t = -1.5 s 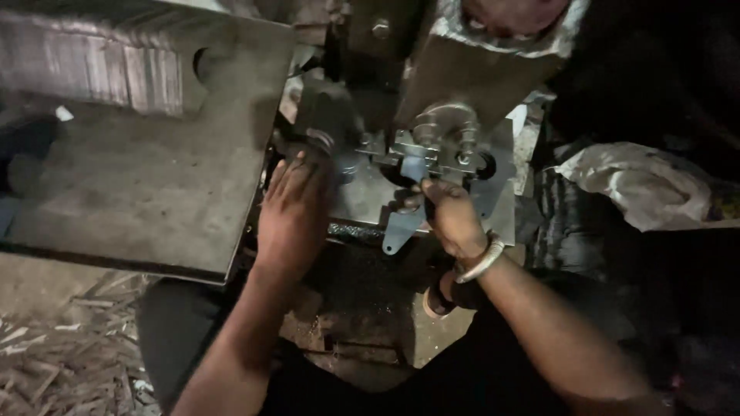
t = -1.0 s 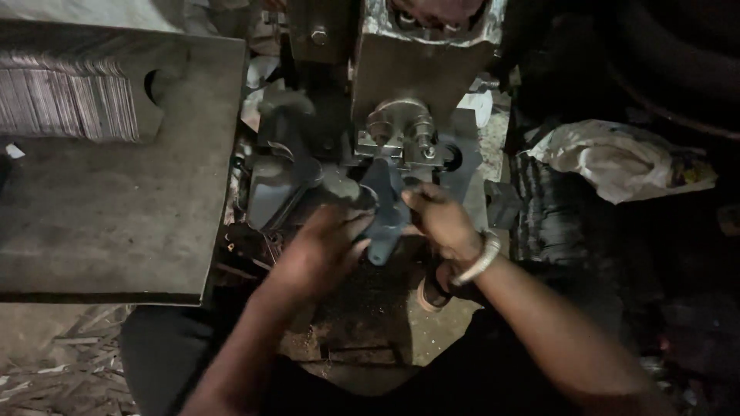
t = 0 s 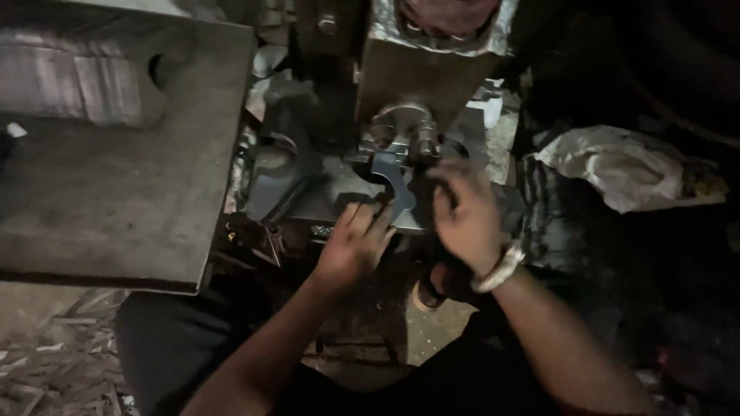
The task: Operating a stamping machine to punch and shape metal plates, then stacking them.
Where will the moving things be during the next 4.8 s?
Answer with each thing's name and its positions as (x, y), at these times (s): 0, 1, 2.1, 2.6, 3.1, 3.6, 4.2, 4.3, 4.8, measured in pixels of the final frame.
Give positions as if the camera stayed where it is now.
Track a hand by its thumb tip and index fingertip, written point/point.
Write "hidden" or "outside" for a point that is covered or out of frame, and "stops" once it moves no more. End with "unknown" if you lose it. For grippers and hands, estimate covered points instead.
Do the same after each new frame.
notched metal plate: (398, 190) (385, 210) (472, 172) (460, 163) stops
notched metal plate: hidden (301, 166) (394, 190) (399, 195) (380, 208) (389, 215) (391, 212) (388, 209) (386, 204)
left hand: (389, 233)/(389, 206) (287, 205)/(288, 177) (386, 230)/(386, 206) (390, 236)/(390, 208) (344, 224)/(332, 186) (287, 199)/(290, 172) (284, 207)/(293, 173) (283, 206)/(292, 170) (303, 199)/(307, 168)
right hand: (441, 191)/(437, 171) (400, 178)/(388, 193) (478, 152)/(481, 147) (456, 185)/(454, 165) (392, 230)/(388, 222) (397, 195)/(386, 206) (403, 188)/(395, 205) (401, 182)/(392, 197) (398, 177)/(388, 191)

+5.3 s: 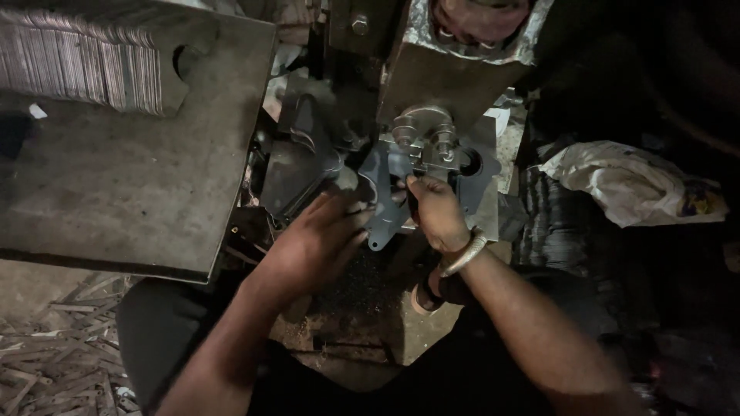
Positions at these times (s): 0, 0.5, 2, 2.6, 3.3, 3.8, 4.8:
notched metal plate: (399, 202) (476, 194) (487, 167) (487, 167) hidden hidden hidden
notched metal plate: (377, 191) (409, 190) (405, 205) (400, 201) (484, 182) (491, 161) (491, 161)
notched metal plate: hidden hidden (326, 149) (345, 165) (411, 189) (415, 189) (407, 206)
left hand: (362, 241)/(369, 214) (399, 231)/(404, 206) (315, 191)/(311, 166) (334, 211)/(342, 191) (405, 232)/(408, 204) (408, 234)/(412, 208) (315, 191)/(311, 167)
right hand: (410, 178)/(405, 192) (483, 184)/(488, 181) (419, 184)/(407, 195) (411, 177)/(401, 191) (492, 158)/(499, 154) (444, 207)/(435, 184) (419, 180)/(406, 192)

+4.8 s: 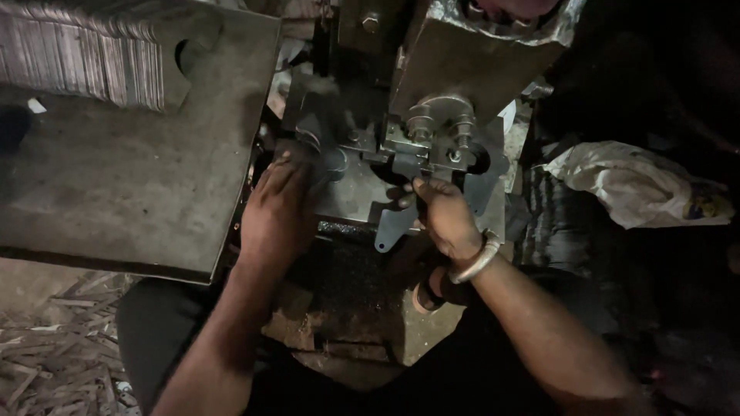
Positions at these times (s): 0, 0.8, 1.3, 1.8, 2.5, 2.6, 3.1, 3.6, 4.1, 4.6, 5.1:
notched metal plate: (406, 206) (438, 203) (492, 171) (493, 166) (493, 166) (493, 166) (493, 166) hidden hidden hidden hidden
notched metal plate: (324, 153) (404, 187) (425, 190) (415, 186) (406, 204) (407, 203) (404, 203) (500, 186) (496, 159) stops
notched metal plate: hidden hidden hidden hidden (329, 155) (331, 153) (381, 184) (423, 186) (424, 186) (413, 185) (403, 205)
left hand: (311, 191)/(308, 166) (391, 228)/(394, 204) (412, 231)/(414, 204) (405, 231)/(408, 208) (315, 190)/(310, 168) (312, 189)/(309, 165) (355, 229)/(367, 202) (412, 227)/(417, 197) (412, 230)/(417, 198) (408, 228)/(409, 207) (312, 192)/(308, 167)
right hand: (418, 179)/(405, 191) (454, 188)/(457, 189) (501, 148)/(514, 140) (418, 228)/(411, 185) (418, 180)/(404, 190) (419, 177)/(406, 185) (418, 178)/(405, 186) (507, 165)/(509, 161) (496, 164)/(503, 156) (419, 220)/(412, 188) (417, 181)/(405, 194)

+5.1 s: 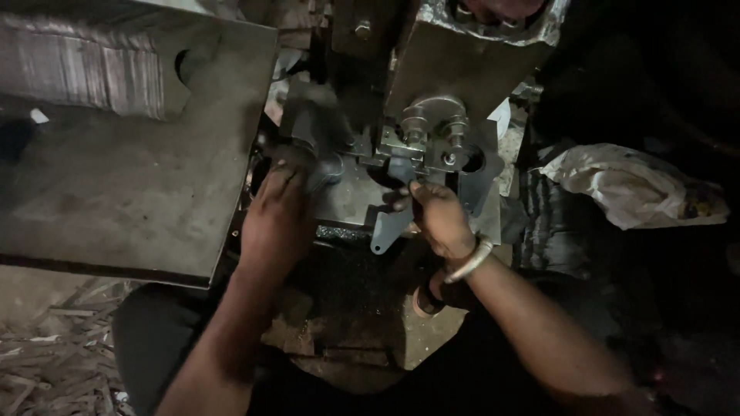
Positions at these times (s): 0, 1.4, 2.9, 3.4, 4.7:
notched metal plate: (401, 208) (489, 164) (489, 164) (489, 164) hidden
notched metal plate: (321, 156) (417, 189) (402, 208) (402, 207) (485, 159)
notched metal plate: hidden hidden (316, 157) (392, 195) (407, 188)
left hand: (309, 196)/(305, 171) (408, 235)/(414, 203) (302, 199)/(305, 169) (379, 241)/(386, 212) (404, 234)/(404, 212)
right hand: (415, 183)/(403, 196) (508, 148)/(517, 141) (413, 178)/(402, 192) (413, 192)/(409, 199) (411, 223)/(404, 190)

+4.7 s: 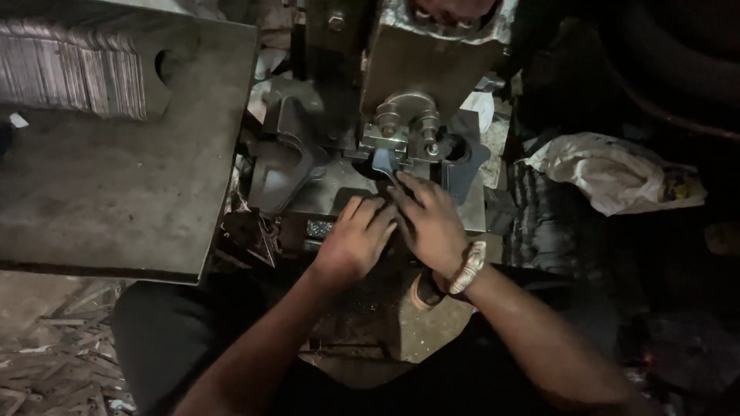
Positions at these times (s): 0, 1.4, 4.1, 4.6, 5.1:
notched metal plate: (394, 185) (404, 209) hidden hidden hidden
notched metal plate: (306, 156) (383, 187) hidden hidden hidden
left hand: (393, 232)/(392, 209) (373, 230)/(377, 205) (403, 251)/(408, 226) (408, 257)/(405, 226) (410, 258)/(412, 226)
right hand: (400, 220)/(392, 187) (420, 189)/(421, 191) unknown

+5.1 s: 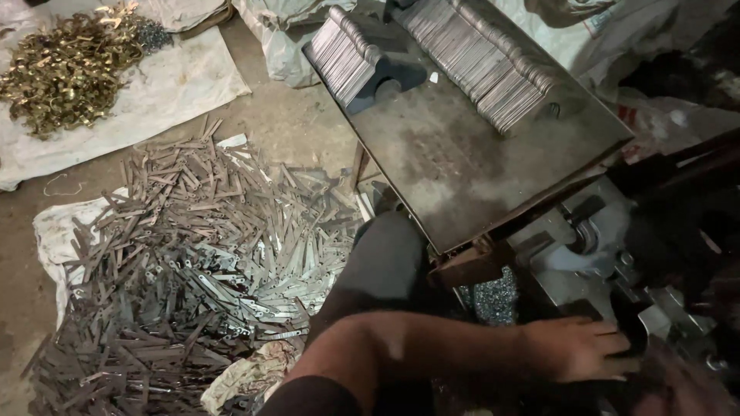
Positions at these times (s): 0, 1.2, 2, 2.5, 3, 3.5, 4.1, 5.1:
notched metal plate: (654, 327) (631, 356) hidden hidden hidden hidden hidden hidden
notched metal plate: (601, 245) (607, 258) (648, 340) (651, 344) (654, 336) (645, 381) (620, 352) outside
notched metal plate: hidden hidden (605, 252) (605, 252) (605, 252) (605, 252) (606, 244) outside
left hand: (609, 384)/(640, 366) (574, 288)/(595, 269) (602, 384)/(630, 365) (590, 383)/(625, 376) (608, 392)/(635, 372) (603, 308)/(623, 277) (531, 276)/(532, 268) (622, 373)/(653, 355)
right hand: (702, 357)/(716, 340) (651, 363)/(645, 352) unknown

